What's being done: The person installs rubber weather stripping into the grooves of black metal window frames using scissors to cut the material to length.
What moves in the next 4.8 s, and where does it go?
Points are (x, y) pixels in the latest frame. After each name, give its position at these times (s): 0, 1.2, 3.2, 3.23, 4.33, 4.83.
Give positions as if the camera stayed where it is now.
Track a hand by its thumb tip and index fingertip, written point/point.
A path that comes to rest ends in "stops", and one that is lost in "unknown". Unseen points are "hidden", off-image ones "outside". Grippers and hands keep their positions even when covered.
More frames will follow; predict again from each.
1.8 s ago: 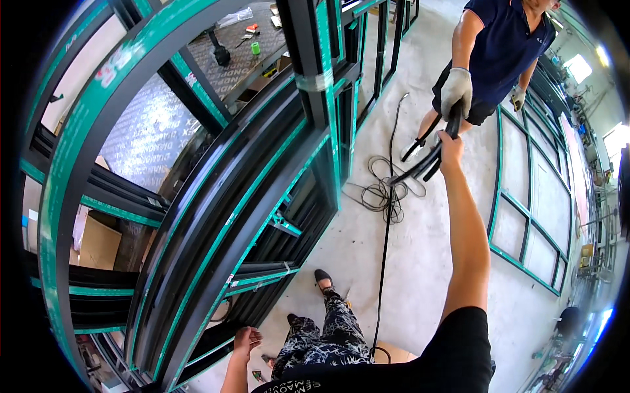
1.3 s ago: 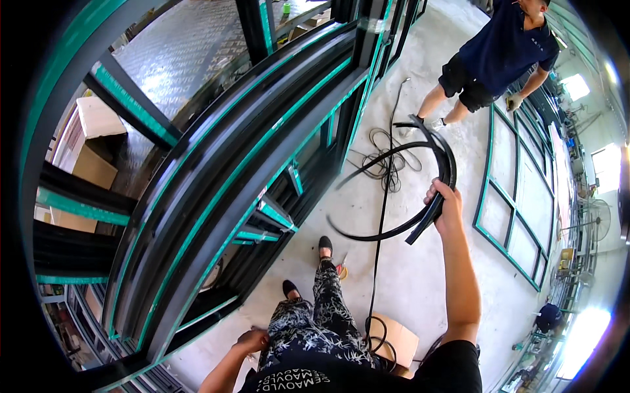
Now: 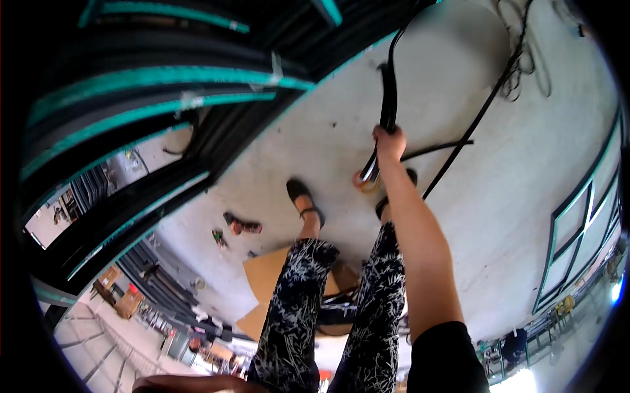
bunch of black rubber strips: (389, 113) (278, 144) stops
short black rubber strip: hidden (309, 128) (271, 162) (268, 164) (239, 171) (240, 176)
red and yellow handled scissors: (365, 181) (365, 181) (375, 179) (374, 177) (309, 156) (299, 157)
left hand: outside (250, 362)/(281, 370) (300, 138)/(300, 130) (300, 139)/(300, 131) (272, 143)/(284, 136) (268, 143)/(276, 137)
right hand: (369, 128)/(377, 131) outside (367, 180)/(381, 180) (368, 180)/(381, 180) (298, 172)/(306, 153) (289, 172)/(295, 151)

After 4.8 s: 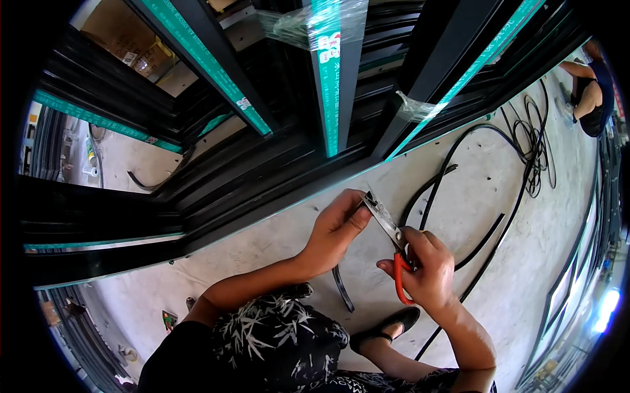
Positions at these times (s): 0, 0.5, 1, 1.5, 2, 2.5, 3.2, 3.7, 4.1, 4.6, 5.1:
short black rubber strip: (336, 260) (327, 260) (328, 261) (315, 272) (306, 258) (308, 239) (281, 263) (275, 270) (284, 276) (291, 262) (269, 221)
red and yellow handled scissors: (400, 244) (391, 244) (386, 246) (408, 241) (437, 246) (422, 265) (410, 268) (403, 273) (406, 278) (402, 254) (393, 260)
left hand: (365, 211)/(372, 204) (358, 212)/(360, 209) (354, 213)/(355, 213) (298, 275)/(287, 274) (376, 253)/(374, 245) (371, 248)/(378, 238) (349, 255)/(364, 253) (343, 262)/(358, 260) (342, 262)/(357, 265) (337, 225)/(344, 216) (211, 141)/(222, 136)
right hand: (381, 266)/(405, 234) (370, 266)/(391, 232) (368, 267)/(387, 244) (393, 253)/(414, 236) (418, 259)/(437, 244) (407, 288)/(425, 257) (407, 287)/(415, 255) (396, 298)/(406, 269) (394, 300)/(408, 272) (398, 264)/(410, 255) (299, 246)/(309, 220)

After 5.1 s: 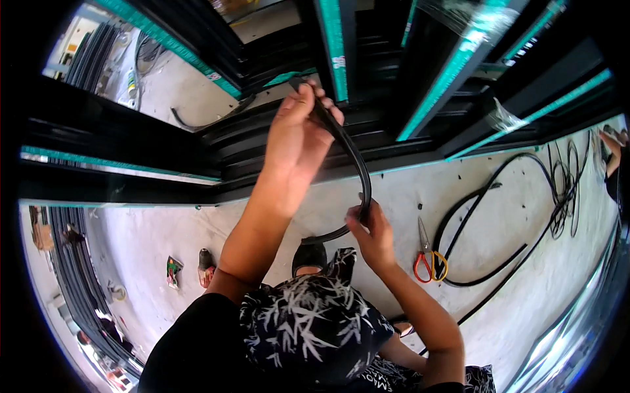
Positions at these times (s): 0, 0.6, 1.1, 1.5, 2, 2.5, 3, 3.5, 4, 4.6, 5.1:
short black rubber strip: (364, 177) (378, 220) (371, 197) (455, 206) hidden hidden hidden hidden (531, 158) (466, 176) (445, 152)
black window frame with green tape: (505, 118) (505, 118) (505, 118) (505, 118) (508, 120) (493, 126) (379, 157) (402, 66) (302, 121) stops
left hand: (302, 86)/(314, 85) (291, 200)/(294, 204) (293, 194)/(286, 178) (304, 189)/(300, 170) (161, 214)/(171, 210) (119, 209)/(124, 190) (105, 217)/(109, 212) (113, 222)/(120, 212) (322, 197)/(327, 202) (399, 221)/(391, 224) (406, 231)/(398, 234)
right hand: (347, 220)/(362, 196) (363, 226)/(372, 223) (368, 206)/(381, 203) (481, 222)/(490, 217) (573, 92)/(562, 81) (570, 85)/(555, 66) (500, 159)/(485, 120) (560, 83)/(522, 51) (523, 141)/(526, 151) (465, 183)/(474, 181) (435, 164)/(443, 158)

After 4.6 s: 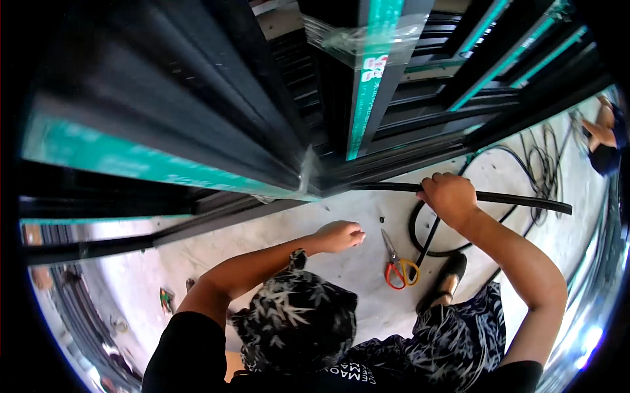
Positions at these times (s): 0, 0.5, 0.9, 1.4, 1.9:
short black rubber strip: (423, 188) (402, 163) (393, 159) (384, 161) (381, 167)
left hand: (362, 237)/(355, 240) (364, 249)/(359, 252) (363, 194)/(366, 203) (332, 179)/(339, 187) (331, 180)/(340, 192)
right hand: (422, 195)/(432, 192) (392, 176)/(401, 169) (393, 171)/(400, 160) (386, 171)/(397, 163) (386, 171)/(398, 163)

